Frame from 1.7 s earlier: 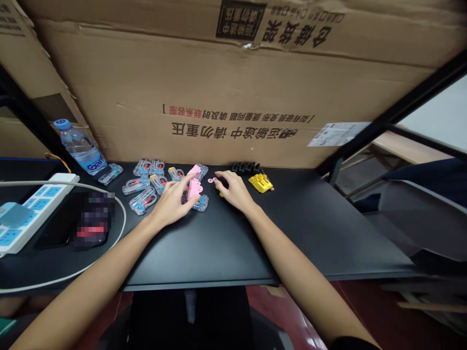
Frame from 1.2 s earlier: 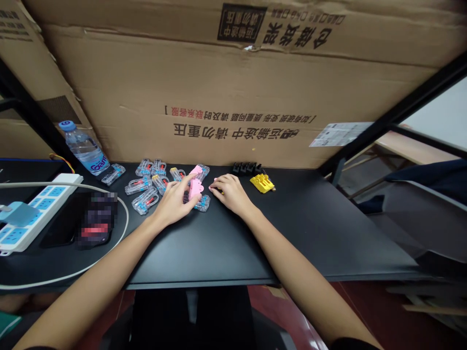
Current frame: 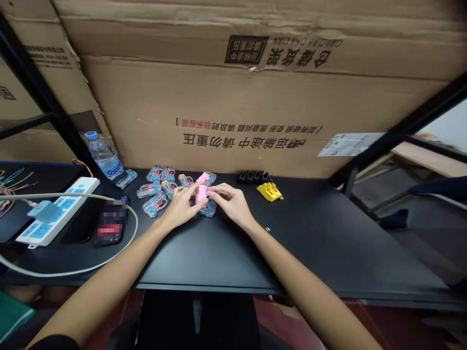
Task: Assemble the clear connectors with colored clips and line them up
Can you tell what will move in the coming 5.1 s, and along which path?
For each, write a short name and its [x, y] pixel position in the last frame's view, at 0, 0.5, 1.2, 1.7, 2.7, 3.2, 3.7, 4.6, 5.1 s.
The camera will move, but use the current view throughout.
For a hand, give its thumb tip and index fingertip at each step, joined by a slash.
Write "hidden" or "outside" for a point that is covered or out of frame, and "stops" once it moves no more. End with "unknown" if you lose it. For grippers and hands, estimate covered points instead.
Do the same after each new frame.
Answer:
pink plastic clip: [201, 194] [203, 197] [204, 198] [204, 197] [206, 198] [205, 197] [204, 203] stops
small pink ring: [223, 187] [223, 187] [223, 187] [223, 187] [223, 187] [224, 187] [209, 200] [207, 196] hidden
left hand: [206, 200]/[205, 184] [208, 202]/[207, 192] [208, 202]/[204, 203] [208, 203]/[204, 204] [209, 204]/[203, 204] [208, 202]/[205, 188] [203, 202]/[205, 200] [204, 202]/[203, 198] [200, 203]/[207, 196]
right hand: [209, 194]/[206, 191] [207, 196]/[209, 195] [208, 196]/[210, 196] [207, 197]/[210, 196] [206, 196]/[209, 203] [222, 186]/[220, 186] [212, 201]/[209, 202] [209, 195]/[205, 196] [206, 203]/[204, 201]

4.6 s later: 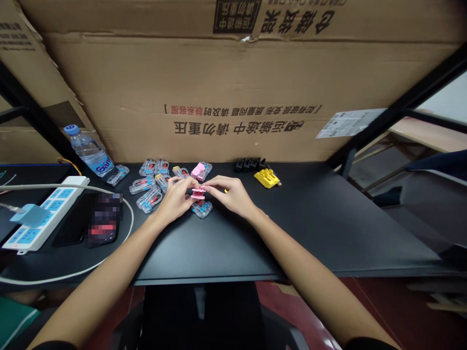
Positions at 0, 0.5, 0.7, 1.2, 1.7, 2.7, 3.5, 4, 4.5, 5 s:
pink plastic clip: [198, 193] [198, 196] [199, 196] [207, 187] [206, 187] [229, 173] [216, 182] [214, 182] [213, 178] [206, 185]
clear connector: [202, 208] [202, 208] [202, 208] [202, 208] [202, 208] [204, 200] [197, 182] stops
left hand: [200, 194]/[198, 190] [196, 196]/[202, 188] [198, 195]/[205, 184] [203, 194]/[207, 187] [203, 194]/[205, 187] [208, 204]/[210, 199] [201, 183]/[195, 174] [201, 182]/[193, 172] [201, 180]/[192, 174] [200, 180]/[197, 175]
right hand: [204, 187]/[201, 188] [202, 195]/[199, 193] [202, 193]/[200, 192] [212, 182]/[207, 184] [211, 184]/[202, 183] [220, 171]/[226, 170] [212, 187]/[205, 177] [211, 189]/[207, 180] [217, 174]/[213, 180] [206, 182]/[202, 184]

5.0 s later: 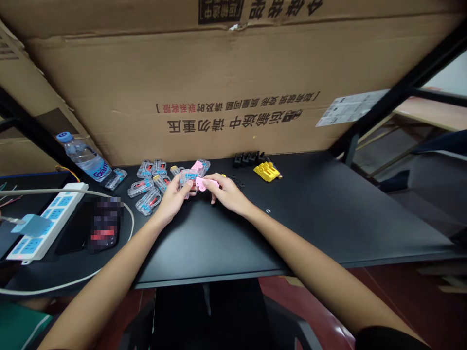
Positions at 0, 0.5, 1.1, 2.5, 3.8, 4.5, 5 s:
pink plastic clip: [204, 184] [202, 184] [200, 186] [203, 183] [207, 175] [214, 167] [213, 168]
clear connector: [189, 180] [190, 179] [190, 182] [198, 172] [202, 170] [207, 167] [207, 168]
left hand: [197, 179]/[194, 175] [197, 180]/[192, 172] [197, 185]/[192, 176] [194, 182]/[192, 187] [193, 182]/[195, 192] [201, 196]/[203, 201] [192, 194]/[196, 186]
right hand: [203, 181]/[199, 183] [199, 182]/[196, 180] [198, 183]/[193, 182] [200, 182]/[198, 183] [208, 175]/[210, 168] [217, 170]/[219, 161] [218, 173]/[214, 166]

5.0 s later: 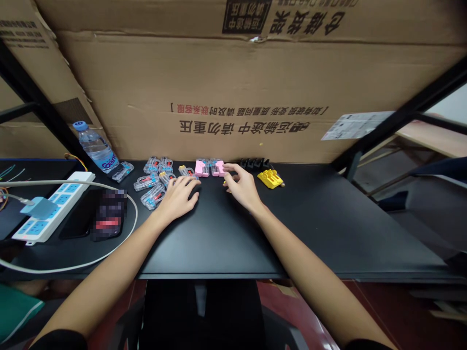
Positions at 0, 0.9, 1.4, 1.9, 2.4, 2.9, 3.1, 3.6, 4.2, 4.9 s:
clear connector: [186, 172] [206, 204] [204, 204] [203, 202] stops
yellow plastic clip: [268, 180] [250, 179] [249, 179] [245, 168] [212, 188] [205, 184] [205, 184] [201, 180] [204, 182] [207, 185]
yellow plastic clip: [275, 178] [257, 173] stops
small yellow ring: hidden [231, 190] [231, 190] [231, 190] [230, 190] [229, 190] [223, 192] [220, 194] [209, 180] hidden
left hand: [196, 192]/[201, 185] [209, 201]/[213, 204] [205, 198]/[209, 201] [204, 191]/[208, 188] [211, 195]/[209, 189] [206, 191]/[202, 188] [205, 189]/[202, 185] [199, 183]/[199, 181] [203, 187]/[203, 184] [205, 190]/[203, 187]
right hand: [224, 175]/[220, 168] [246, 172]/[247, 166] [247, 174]/[248, 174] [245, 166]/[246, 170] [217, 182]/[218, 187] [232, 190]/[232, 192] [226, 192]/[225, 194] [223, 193]/[220, 197] [209, 182]/[206, 181] [206, 184]/[207, 186]

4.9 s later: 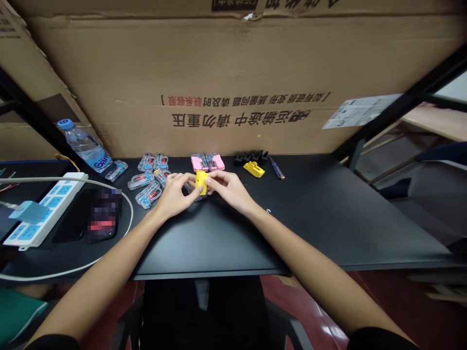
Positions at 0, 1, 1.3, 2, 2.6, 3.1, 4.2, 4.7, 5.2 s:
clear connector: [200, 195] [200, 195] [200, 195] [200, 195] [200, 195] [200, 195] [201, 196] [209, 200] [186, 169]
yellow plastic clip: [202, 182] [200, 188] [199, 190] [198, 187] [200, 190] [204, 189] [215, 170] [215, 167] [217, 163]
small yellow ring: hidden [224, 178] [215, 183] [203, 181] hidden hidden hidden hidden hidden
left hand: [201, 187]/[199, 184] [199, 191]/[200, 184] [195, 191]/[199, 187] [194, 190]/[198, 185] [199, 192]/[199, 186] [204, 194]/[200, 189] [201, 206]/[203, 189] [210, 209]/[213, 192] [188, 167]/[185, 158]
right hand: [201, 180]/[203, 183] [227, 174]/[225, 176] [217, 184]/[215, 184] [204, 183]/[200, 183] [205, 188]/[199, 186] [210, 184]/[201, 186] [214, 167]/[215, 167] [217, 166]/[217, 162] [214, 170]/[213, 163]

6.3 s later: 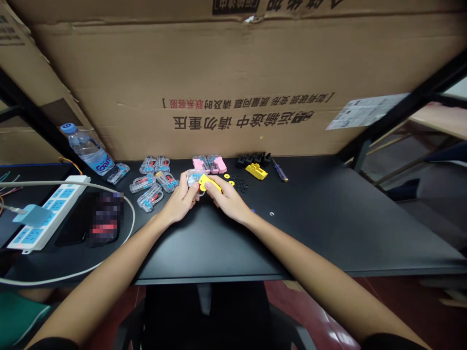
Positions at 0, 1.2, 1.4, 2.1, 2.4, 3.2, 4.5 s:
clear connector: [194, 181] [196, 170] [197, 164] [197, 167] [186, 176] [179, 167] [188, 166]
yellow plastic clip: [209, 184] [206, 176] [212, 167] [205, 174] [192, 183] [181, 176] [195, 169]
left hand: [200, 182]/[198, 174] [203, 183]/[201, 181] [194, 174]/[192, 180] [203, 184]/[200, 183] [190, 180]/[188, 167] [183, 180]/[186, 171] [192, 189]/[192, 173]
right hand: [205, 182]/[198, 180] [207, 178]/[206, 180] [211, 174]/[209, 179] [202, 183]/[205, 197] [201, 190]/[199, 194] [199, 194]/[198, 197] [200, 196]/[197, 200]

